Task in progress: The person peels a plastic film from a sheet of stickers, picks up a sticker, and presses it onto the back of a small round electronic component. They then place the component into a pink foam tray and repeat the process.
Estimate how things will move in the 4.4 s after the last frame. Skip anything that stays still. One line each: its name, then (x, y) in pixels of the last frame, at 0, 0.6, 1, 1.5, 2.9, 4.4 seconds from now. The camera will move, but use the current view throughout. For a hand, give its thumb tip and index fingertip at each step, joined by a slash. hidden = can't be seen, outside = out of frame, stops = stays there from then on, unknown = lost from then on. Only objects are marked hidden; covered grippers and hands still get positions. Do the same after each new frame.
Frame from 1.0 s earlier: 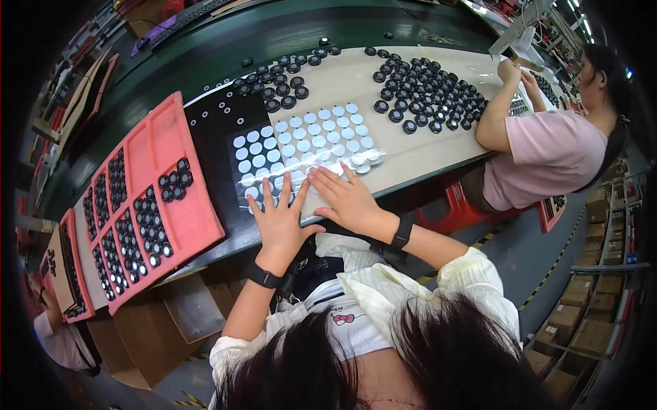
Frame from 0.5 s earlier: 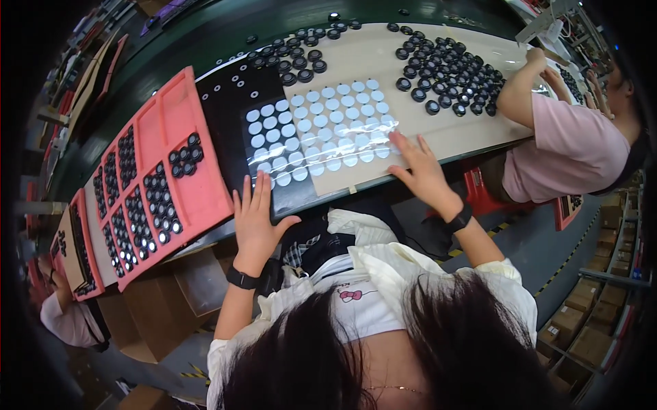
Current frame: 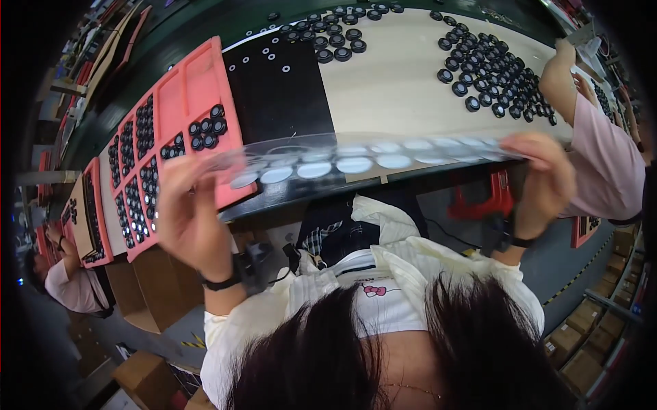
clear sheet of round stickers: (359, 159) (367, 160) (362, 164) (363, 161) (373, 125) (373, 125)
round black sticker: hidden (364, 115) (363, 119) (362, 89) (407, 38) (378, 80)
round black electronic component: (324, 55) (324, 55) (324, 55) (324, 55) (359, 60) (370, 82)
left hand: (204, 167)/(207, 157) (325, 99)/(307, 88) (340, 102)/(308, 96) (331, 96)/(297, 94) (359, 68)/(366, 55) (355, 103)/(362, 77)
right hand: (532, 154)/(517, 144) (381, 89)/(386, 81) (365, 113)/(368, 108) (369, 102)/(358, 90) (418, 54)/outside (385, 69)/(405, 5)

